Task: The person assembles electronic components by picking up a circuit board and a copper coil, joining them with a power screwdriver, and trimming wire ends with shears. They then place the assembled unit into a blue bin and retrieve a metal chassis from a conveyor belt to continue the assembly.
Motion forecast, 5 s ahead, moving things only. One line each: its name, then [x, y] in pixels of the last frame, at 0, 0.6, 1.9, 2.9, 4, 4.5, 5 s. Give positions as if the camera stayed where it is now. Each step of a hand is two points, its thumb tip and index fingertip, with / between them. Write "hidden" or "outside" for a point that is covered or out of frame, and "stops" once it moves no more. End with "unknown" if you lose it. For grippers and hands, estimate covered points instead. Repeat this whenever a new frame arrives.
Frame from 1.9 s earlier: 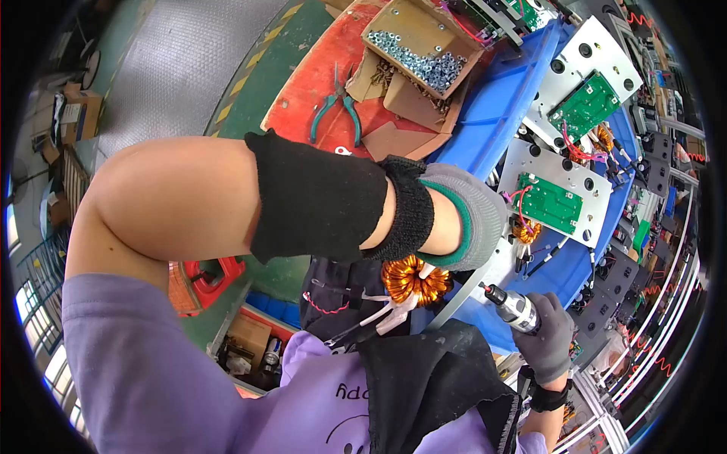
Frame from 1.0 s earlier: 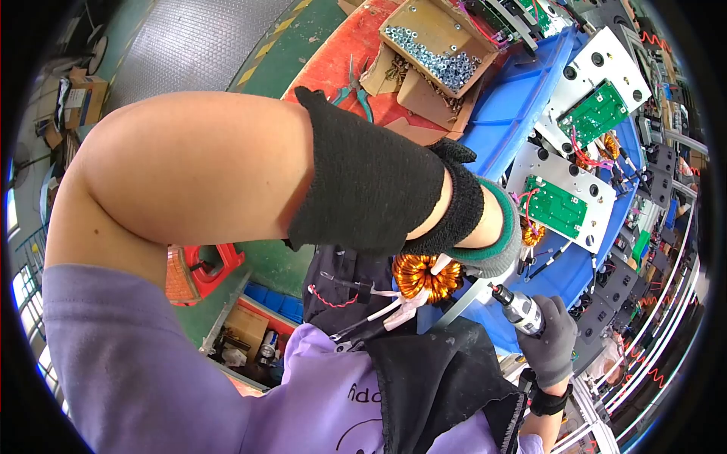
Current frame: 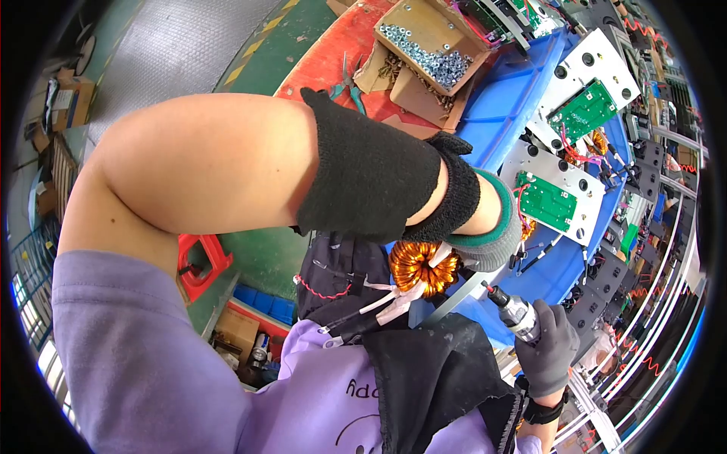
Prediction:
silver pneumatic screwdriver: [518, 316] [514, 315] [515, 314] [515, 333] [521, 291] [526, 334] [484, 331]
metal plate with green circuit board and copper coil: [463, 288] [459, 289] [464, 277] [464, 277] [464, 277] [464, 277] [472, 267]
brass bolt: hidden hidden hidden hidden [528, 223] [507, 261] [463, 309]
left hand: [442, 252]/[448, 243] [441, 251]/[443, 239] [481, 138]/[492, 136] [434, 118]/[442, 116] [550, 187]/[527, 198] [490, 315]/[531, 204] [444, 283]/[465, 245]
right hand: [526, 333]/[538, 304] [521, 334]/[535, 304] [527, 335]/[543, 299] [515, 350]/[538, 328] [509, 321]/[541, 288] [513, 358]/[539, 325] [489, 347]/[502, 327]

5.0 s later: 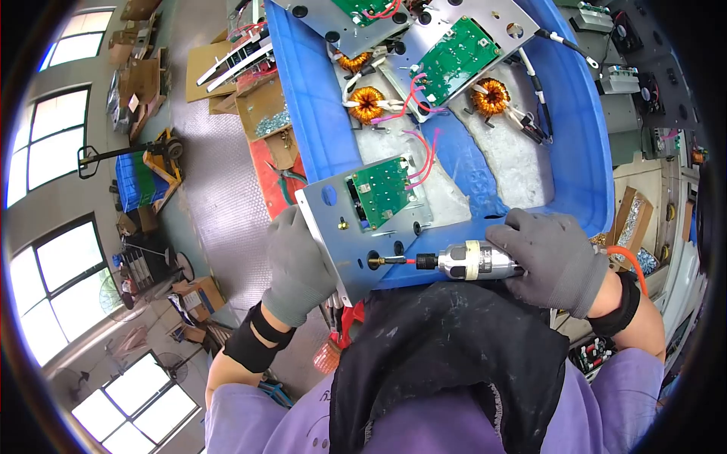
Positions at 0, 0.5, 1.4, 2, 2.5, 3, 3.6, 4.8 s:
green-handled pliers: [284, 176] [284, 176] [284, 176] [287, 176] [245, 158] [261, 106] stops
metal plate with green circuit board and copper coil: [361, 221] [370, 219] [355, 232] [330, 230] stops
left hand: [353, 252]/[337, 213] [349, 236]/[331, 206] [338, 239]/[335, 216] [290, 194]/[277, 185] [252, 166]/[256, 160] [270, 125]/[265, 118] [275, 121]/[266, 118] [270, 119]/[262, 115]
right hand: [511, 273]/[496, 239] [518, 258]/[499, 229] [511, 257]/[482, 225] [497, 269]/[472, 231] [494, 269]/[471, 232] [493, 273]/[472, 235] [492, 267]/[471, 229] [492, 266]/[470, 231]

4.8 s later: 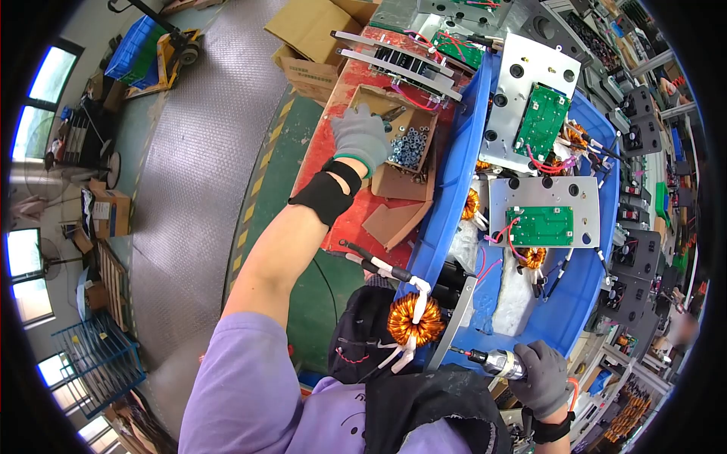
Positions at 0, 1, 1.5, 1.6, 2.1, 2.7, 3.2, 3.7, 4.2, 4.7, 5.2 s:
silver pneumatic screwdriver: [503, 363] [509, 360] [520, 360] [520, 359] [524, 355] [530, 340] [525, 341] [521, 341] [519, 340] [522, 337] [537, 327]
green-handled pliers: [386, 118] [374, 357] [403, 378] [402, 381] [411, 380] [413, 372] [412, 373] [420, 373] [418, 371] [416, 367] [316, 293]
left hand: [382, 142]/[371, 128] [357, 397]/[356, 380] [401, 400]/[388, 395] [405, 402]/[388, 395] [409, 406]/[390, 401] [411, 403]/[392, 397] [415, 405]/[386, 408] [424, 398]/[394, 401] [421, 401]/[388, 404] [415, 400]/[384, 399] [315, 328]/[306, 301]
right hand: [514, 374]/[518, 350] [513, 372]/[514, 347] [512, 372]/[515, 345] [513, 372]/[516, 345] [523, 367]/[526, 340] [533, 350]/[530, 324] [535, 355]/[531, 326] [530, 354]/[528, 327] [532, 349]/[531, 325] [536, 347]/[532, 324] [551, 344]/[552, 320]

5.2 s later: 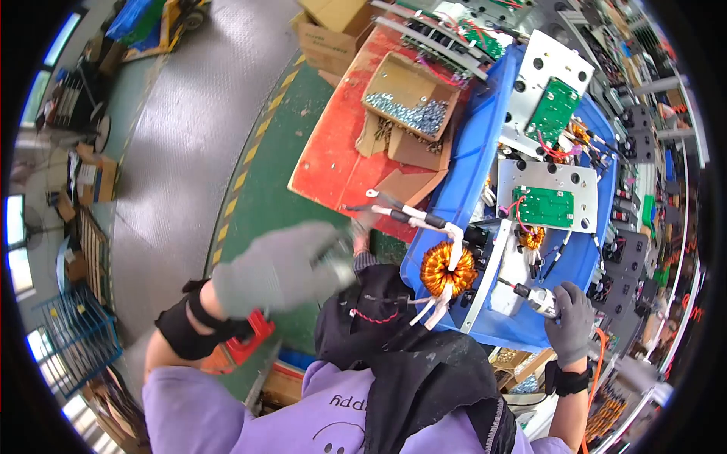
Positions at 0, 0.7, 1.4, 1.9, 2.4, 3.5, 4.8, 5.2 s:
silver pneumatic screwdriver: [542, 300] [507, 304] [523, 268] stops
green-handled pliers: [346, 241] [376, 159] stops
dark metal chassis with fan and heatsink: hidden hidden [602, 250] [602, 250] [602, 250] [602, 250] [506, 398] [503, 400]
dark metal chassis with fan and heatsink: hidden hidden [586, 293] [586, 293] [586, 293] [586, 293] [472, 446] [478, 445]
green conveyor pallet: hidden hidden [585, 307] [585, 307] hidden [559, 341] [507, 376] [507, 376]
left hand: [349, 277]/[333, 250] [363, 193]/[363, 171] outside/[541, 453] [523, 384]/[528, 371] [541, 318]/[549, 301] [496, 383]/[507, 367] [510, 394]/[525, 380] [543, 392]/[545, 387]
right hand: [557, 315]/[559, 289] [518, 306]/[514, 301] [455, 430]/[463, 421] [459, 406]/[471, 403] [464, 396]/[477, 396] [424, 440]/[436, 440] [436, 450]/[438, 451] [457, 451]/[451, 453]

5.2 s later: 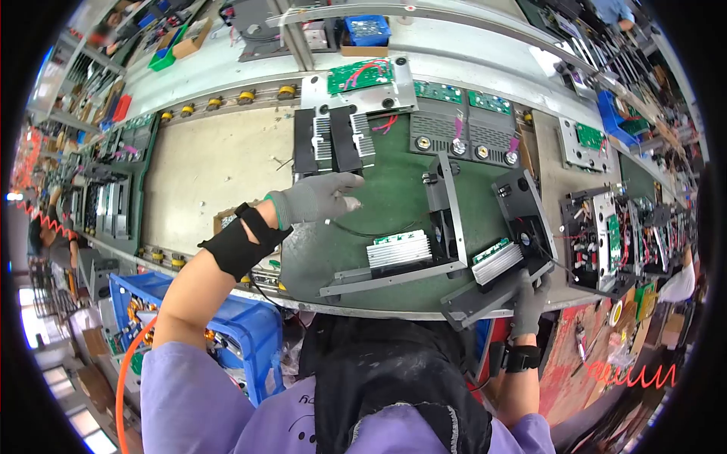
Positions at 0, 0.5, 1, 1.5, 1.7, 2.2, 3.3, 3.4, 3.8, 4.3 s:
metal plate with green circuit board and copper coil: [232, 426] [232, 426] [232, 426] [244, 431] [239, 426] [196, 421] [194, 412] [191, 415] [164, 409] [80, 326]
left hand: [356, 209]/[360, 181] [427, 367]/[423, 338] outside [159, 424]/[154, 419] [136, 392]/[128, 390] [151, 429]/[141, 418] [181, 425]/[179, 427] [178, 428]/[176, 429] [160, 440]/[155, 438] outside
right hand: [526, 273]/[538, 266] [495, 292]/[488, 266] outside/[250, 453] [213, 447]/[219, 438] [203, 436]/[211, 431] [163, 423]/[168, 419] [142, 335]/[125, 324] [159, 381]/[137, 371] [162, 424]/[158, 413] [58, 336]/[55, 325]

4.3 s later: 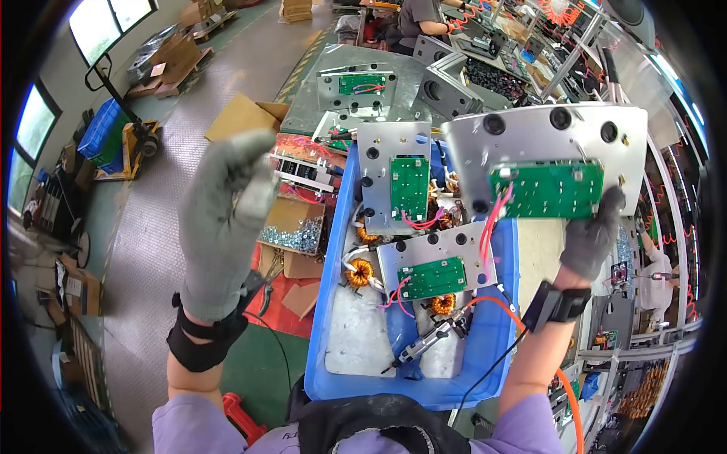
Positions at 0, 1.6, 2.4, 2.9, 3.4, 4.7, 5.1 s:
metal plate with green circuit board and copper coil: [545, 165] [519, 219] outside outside hidden hidden hidden
metal plate with green circuit board and copper coil: [395, 177] [395, 177] [396, 177] [449, 388] outside outside outside
left hand: [267, 171]/[263, 139] [399, 324]/[393, 294] [391, 142]/[387, 119] [477, 340]/[512, 296] outside outside outside
right hand: [608, 191]/[603, 172] [562, 290]/[540, 227] outside outside unknown

